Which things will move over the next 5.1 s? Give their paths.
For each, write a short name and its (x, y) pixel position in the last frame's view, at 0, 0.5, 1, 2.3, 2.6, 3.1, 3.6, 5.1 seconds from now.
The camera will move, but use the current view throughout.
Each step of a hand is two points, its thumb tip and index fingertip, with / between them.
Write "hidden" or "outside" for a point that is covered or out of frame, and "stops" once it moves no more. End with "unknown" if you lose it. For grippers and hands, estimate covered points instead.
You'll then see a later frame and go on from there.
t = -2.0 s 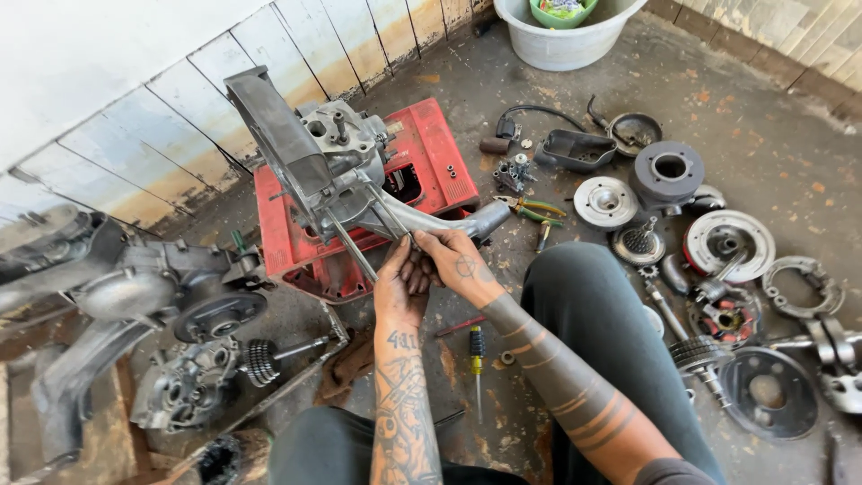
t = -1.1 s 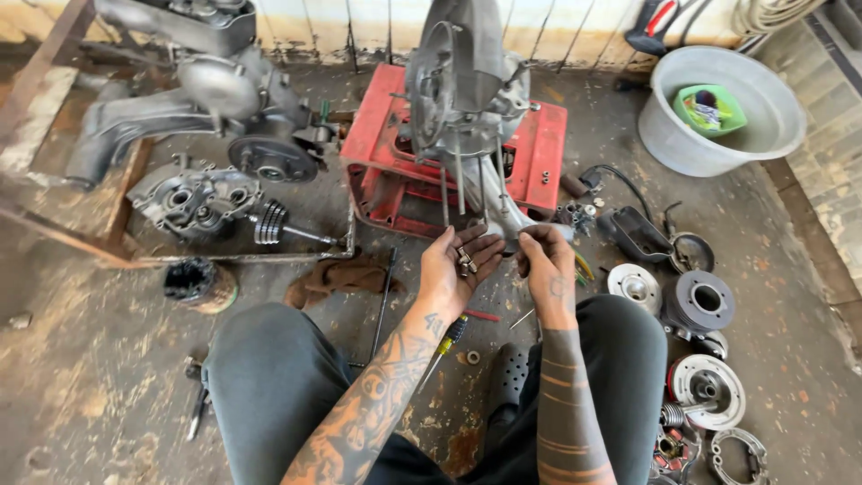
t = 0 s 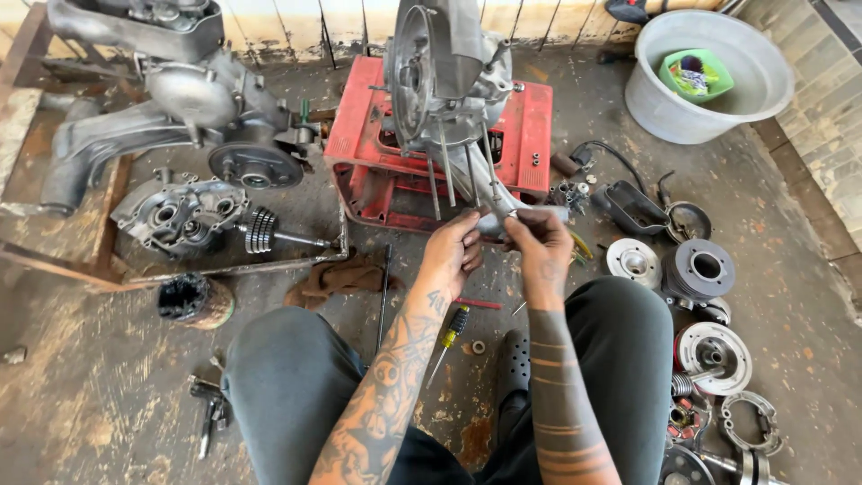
long metal sleeve nut: (510, 217) (501, 207) (503, 213) (505, 207) (507, 205) (497, 202) (501, 210) (504, 210)
left hand: (479, 212)/(484, 214) (495, 190)/(488, 205) (498, 193)/(484, 209) (500, 194)/(495, 207) (501, 192)/(493, 209) (487, 199)/(493, 213) (477, 215)/(493, 228) (453, 223)/(470, 228)
right hand: (512, 222)/(522, 216) (496, 215)/(509, 215) (512, 212)/(505, 223) (508, 209)/(494, 236) (509, 209)/(497, 232) (506, 202)/(500, 218) (509, 197)/(494, 213) (509, 191)/(499, 211)

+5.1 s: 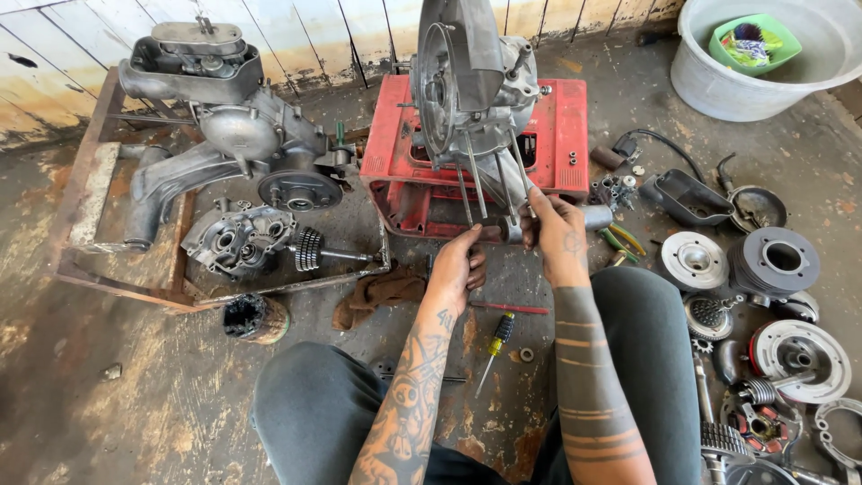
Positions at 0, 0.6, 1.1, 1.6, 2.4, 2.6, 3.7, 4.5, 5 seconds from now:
long metal sleeve nut: hidden hidden hidden hidden hidden hidden hidden (459, 259) (449, 291)
left hand: (479, 227)/(497, 231) (475, 228)/(492, 231) (476, 227)/(494, 231) (476, 225)/(494, 229) (478, 223)/(494, 228) (478, 222)/(494, 227) (475, 225)/(493, 229) (452, 225)/(466, 230) (442, 269)/(456, 278)
right hand: (535, 191)/(526, 212) (529, 190)/(518, 208) (529, 200)/(528, 215) (522, 200)/(522, 222) (527, 194)/(524, 218) (541, 192)/(531, 207) (522, 203)/(528, 213) (544, 203)/(518, 226) (451, 312)/(453, 299)

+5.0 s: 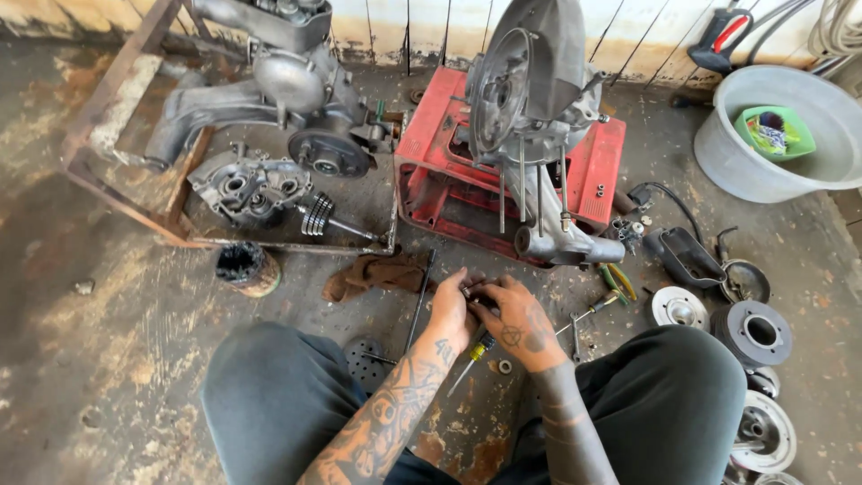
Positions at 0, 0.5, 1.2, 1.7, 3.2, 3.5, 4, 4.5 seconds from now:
long metal sleeve nut: hidden (506, 265) (532, 225) (532, 224) hidden (541, 222) (541, 230) (534, 230)
long metal sleeve nut: (467, 290) (465, 281) (482, 259) (481, 259) hidden hidden hidden hidden
left hand: (465, 267)/(477, 279) (468, 256)/(476, 264) (483, 236)/(494, 237) (483, 235)/(495, 236) (491, 237)/(500, 238) (492, 239)/(501, 240) (502, 229)/(505, 239) (493, 233)/(490, 247)
right hand: (474, 309)/(477, 297) (504, 268)/(516, 265) (531, 226)/(543, 226) (532, 220)/(540, 226) (542, 221)/(549, 217) (542, 224)/(545, 224) (534, 228)/(543, 235) (545, 222)/(529, 236)

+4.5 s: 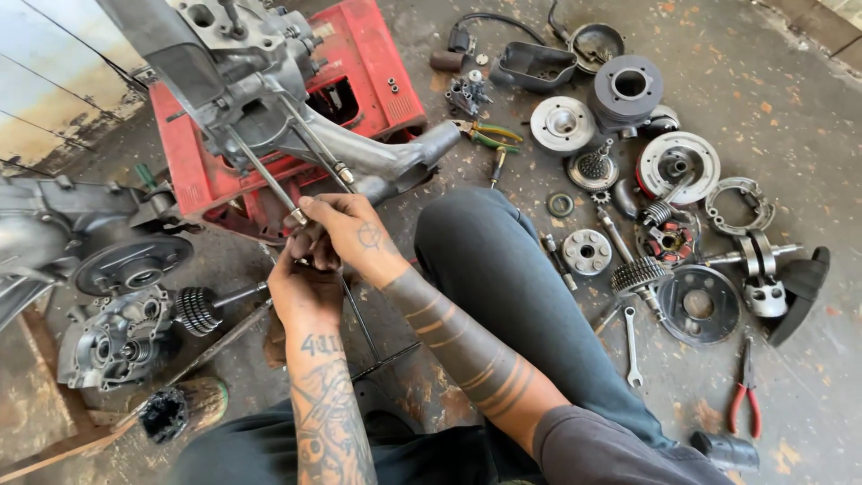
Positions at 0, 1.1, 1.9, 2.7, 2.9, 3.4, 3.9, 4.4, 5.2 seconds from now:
long metal sleeve nut: hidden hidden hidden hidden hidden (295, 263) (295, 266) (308, 279) (320, 241)
left hand: (288, 235)/(295, 249) (282, 232)/(303, 237) (276, 229)/(294, 240) (277, 222)/(295, 232) (273, 226)/(292, 237) (274, 238)/(287, 232) (276, 246)/(291, 239) (293, 262)/(300, 248) (301, 224)/(316, 212)
right hand: (303, 200)/(301, 224) (311, 181)/(302, 226) (313, 180)/(292, 222) (308, 187)/(297, 222) (306, 187)/(286, 222) (315, 191)/(301, 223) (311, 214)/(305, 224) (319, 275)/(311, 260) (359, 192)/(359, 189)

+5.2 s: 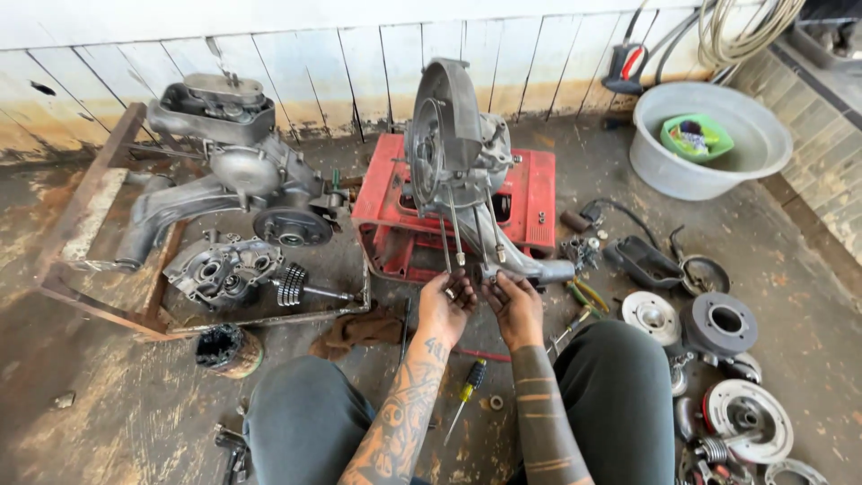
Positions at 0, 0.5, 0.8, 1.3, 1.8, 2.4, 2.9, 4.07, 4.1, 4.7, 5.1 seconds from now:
long metal sleeve nut: (450, 292) (452, 301) (456, 300) (455, 305) (454, 304) (454, 305) (453, 303) (438, 300) (438, 301) (433, 294) (433, 295)
left hand: (446, 273)/(460, 271) (456, 276)/(463, 273) (459, 279)/(464, 277) (459, 283)/(462, 281) (459, 282)/(462, 280) (458, 284)/(462, 281) (455, 281)/(460, 279) (437, 276)/(446, 274) (436, 276)/(445, 273) stops
right hand: (503, 275)/(502, 272) (503, 276)/(505, 272) (496, 276)/(503, 273) (508, 271)/(506, 269) (505, 271)/(502, 269) (508, 267)/(492, 271) (517, 257)/(489, 269) (521, 256)/(498, 272) (519, 256)/(499, 272) (519, 261)/(494, 272) (512, 260)/(494, 274)

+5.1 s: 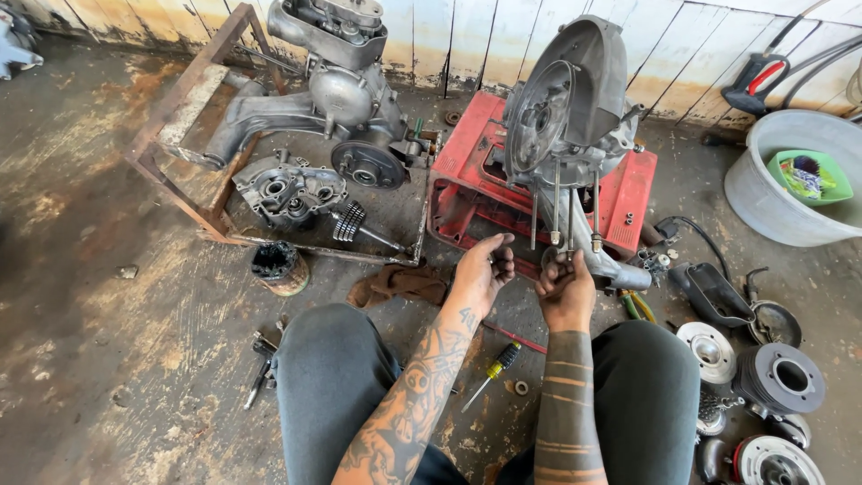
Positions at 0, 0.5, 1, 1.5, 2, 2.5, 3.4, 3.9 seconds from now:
long metal sleeve nut: (494, 263) (497, 265) (512, 259) (527, 253) (531, 248) stops
left hand: (500, 237)/(510, 238) (502, 239)/(512, 240) (505, 235)/(508, 239) (508, 243)/(513, 234) (519, 246)/(527, 238) (515, 243)/(520, 241) (508, 240)/(512, 245) (501, 240)/(505, 239)
right hand: (587, 250)/(563, 259) (586, 250)/(560, 258) (498, 264)/(499, 255) (528, 256)/(536, 258) (529, 250)/(536, 256) (547, 246)/(523, 254) (547, 245)/(526, 254) (553, 243)/(531, 251)

